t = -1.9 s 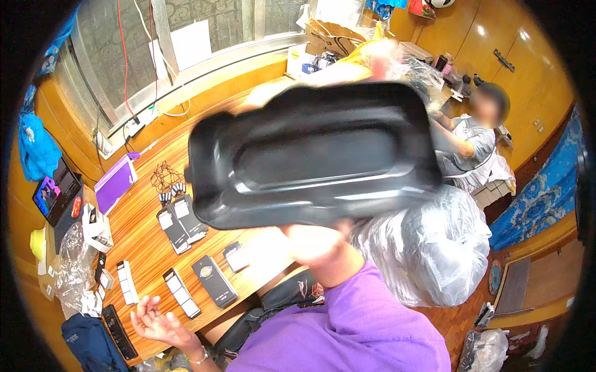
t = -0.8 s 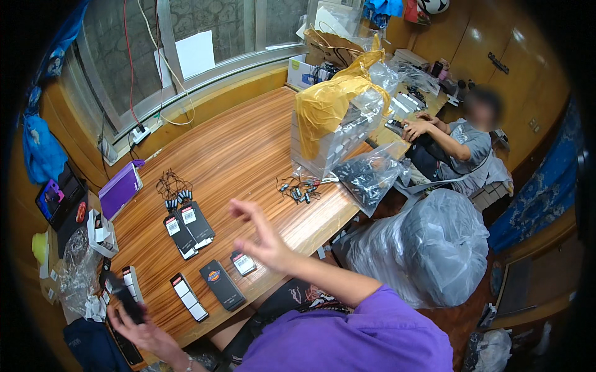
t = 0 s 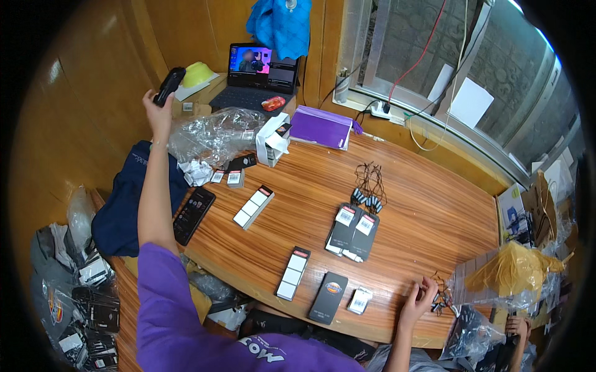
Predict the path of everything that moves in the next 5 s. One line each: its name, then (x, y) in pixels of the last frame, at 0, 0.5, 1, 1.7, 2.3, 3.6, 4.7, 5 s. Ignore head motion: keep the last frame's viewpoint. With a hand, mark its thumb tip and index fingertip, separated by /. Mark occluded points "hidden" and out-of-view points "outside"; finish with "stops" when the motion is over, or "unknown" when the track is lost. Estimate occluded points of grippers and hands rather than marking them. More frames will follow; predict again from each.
black plastic lens cover: (169, 86) hidden hidden (201, 95) stops
small red-orange packet: (273, 103) (273, 103) (273, 103) (273, 103) (273, 103) (322, 134) (272, 106) (272, 106)
right hand: (418, 286)/(423, 280) (415, 284)/(421, 278) (417, 292)/(429, 288) outside (299, 370)/(286, 354) (363, 304)/(363, 267) (396, 276)/(404, 259) (369, 300)/(374, 291)

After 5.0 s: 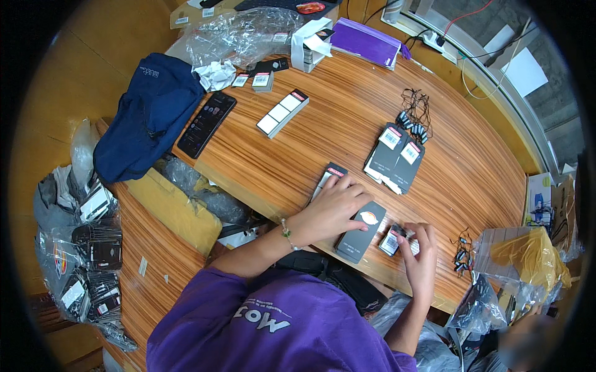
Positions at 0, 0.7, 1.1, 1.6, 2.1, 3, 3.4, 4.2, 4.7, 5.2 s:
black hang tag with barcode label: (360, 232) (360, 232) (360, 232) (360, 232) (360, 232) (361, 228) (372, 243) (383, 237) (410, 254) (435, 257)
black string with plastic seal: hidden hidden hidden hidden hidden hidden hidden (472, 240) (484, 243) (458, 241)
left hand: (364, 229)/(370, 199) (287, 239)/(286, 235) (240, 305)/(241, 306) (195, 251)/(197, 253) (225, 246)/(223, 246) (362, 229)/(375, 199) (368, 228)/(378, 214) (381, 225)/(387, 214) (410, 249)/(414, 246) (439, 251)/(444, 250)
right hand: (401, 239)/(408, 230) (378, 330)/(378, 328) (388, 293)/(387, 289) (384, 287)/(383, 281) (357, 344)/(355, 340) (398, 240)/(403, 232) (388, 249)/(400, 228) (471, 248)/(475, 249) (485, 249)/(487, 250) (461, 247)/(463, 243)

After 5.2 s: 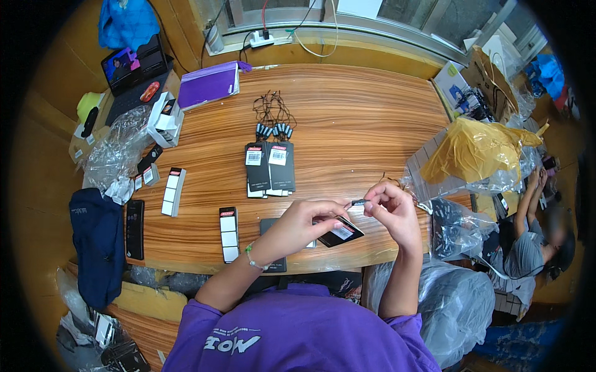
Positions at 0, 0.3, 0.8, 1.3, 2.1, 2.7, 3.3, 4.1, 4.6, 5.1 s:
black hang tag with barcode label: (339, 232) (336, 236) (333, 252) (328, 251) (313, 232) (315, 208) (312, 189) (321, 204) (321, 201) (316, 205)
black string with plastic seal: (359, 202) (354, 211) (347, 217) (355, 206) (352, 200) (352, 185) hidden hidden hidden hidden
left hand: (339, 225)/(346, 219) (336, 227)/(342, 220) (329, 235)/(337, 226) (322, 234)/(329, 225) (305, 218)/(307, 209) (304, 193)/(307, 183) (308, 186)/(307, 172) (321, 194)/(321, 185) stops
right hand: (366, 205)/(367, 199) (350, 211)/(351, 206) (346, 218)/(346, 213) (362, 205)/(360, 201) (401, 184)/(390, 194) (419, 188)/(417, 177) (392, 185)/(388, 173) (333, 194)/(339, 184) (331, 193)/(338, 181) (330, 196)/(333, 183)

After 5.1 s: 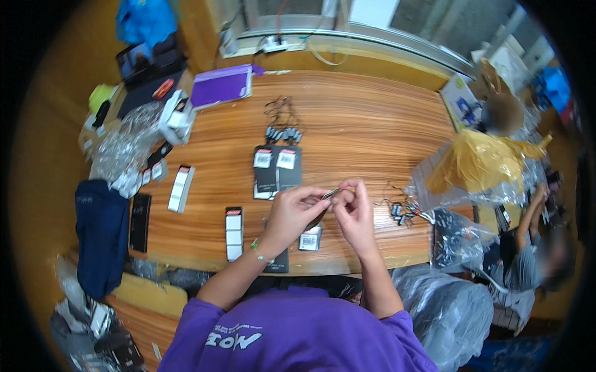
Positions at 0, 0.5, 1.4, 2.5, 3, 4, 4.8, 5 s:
black hang tag with barcode label: (321, 208) (324, 203) (326, 190) (366, 213) (333, 219) (335, 219) (335, 206) (335, 202)
black string with plastic seal: hidden hidden (335, 231) hidden hidden hidden (329, 202) (338, 197)
long tag with white squares: (234, 233) (234, 233) (234, 233) (231, 236) (296, 205) (330, 195) (328, 189) (333, 183)
left hand: (325, 203)/(326, 193) (326, 204)/(329, 199) (326, 219)/(336, 218) (236, 225)/(234, 205) (304, 193)/(299, 184) (321, 204)/(323, 197) (313, 192)/(318, 187) (327, 199)/(325, 187)
right hand: (335, 201)/(339, 188) (337, 203)/(336, 193) (341, 206)/(339, 205) (387, 188)/(386, 185) (338, 194)/(340, 196) (336, 195)/(336, 192) (388, 170)/(383, 167) (387, 167)/(381, 163)

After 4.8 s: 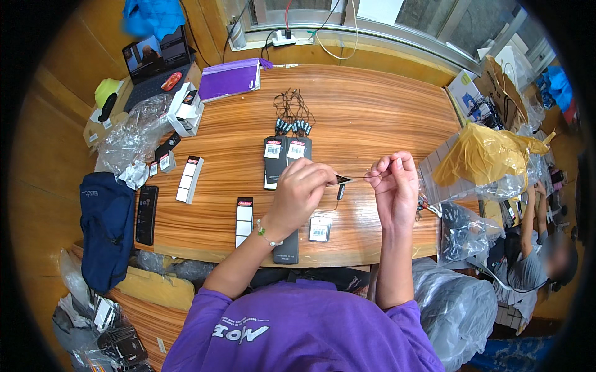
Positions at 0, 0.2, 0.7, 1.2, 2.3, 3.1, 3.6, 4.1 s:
black hang tag with barcode label: (347, 195) (347, 191) (346, 180) (342, 200) (348, 192) (327, 186) (299, 160) (298, 162)
black string with plastic seal: (341, 192) (350, 187) (338, 174) (340, 181) (352, 142) (355, 143) (309, 111) (305, 129)
long tag with white squares: (341, 179) (347, 172) (341, 179) hidden (318, 204) hidden hidden hidden
left hand: (325, 182)/(331, 177) (339, 189)/(337, 177) (332, 180)/(337, 169) (334, 183)/(332, 181) (336, 168)/(326, 140) (329, 177)/(329, 148) (299, 152)/(296, 137) (289, 207)/(283, 175)
right hand: (399, 161)/(395, 158) (399, 158)/(393, 154) (374, 172)/(372, 157) (351, 186)/(357, 171) (364, 149)/(350, 161) (361, 134)/(350, 139) (321, 68)/(316, 74) (317, 102)/(320, 93)

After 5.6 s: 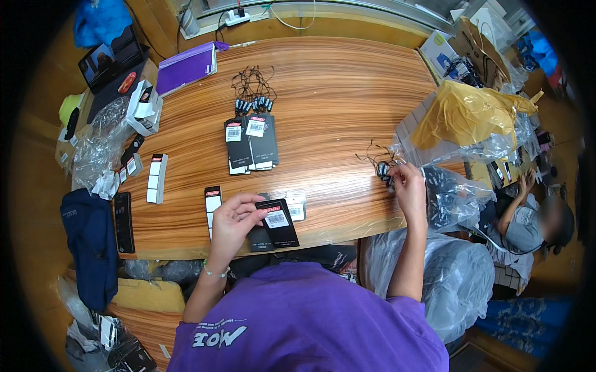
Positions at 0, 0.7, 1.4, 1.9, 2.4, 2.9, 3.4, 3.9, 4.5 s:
black hang tag with barcode label: (277, 223) (286, 226) (318, 214) (318, 206) (306, 206) (304, 203) (309, 198) (306, 159) (314, 155)
black string with plastic seal: hidden (384, 182) (397, 167) (330, 172) (328, 168) (325, 169) (327, 169) hidden hidden
left hand: (264, 212)/(263, 198) (275, 214)/(275, 202) (312, 206)/(314, 200) (312, 191)/(313, 181) (295, 193)/(297, 185) (294, 190)/(296, 183) (298, 186)/(299, 178) (293, 159)/(292, 150) (301, 166)/(301, 156)
right hand: (396, 176)/(396, 172) (391, 186)/(394, 178) (395, 164)/(396, 162) (328, 177)/(328, 171) (401, 162)/(399, 142) (418, 159)/(405, 146) (410, 173)/(405, 160) (317, 164)/(319, 166) (315, 162)/(312, 169)

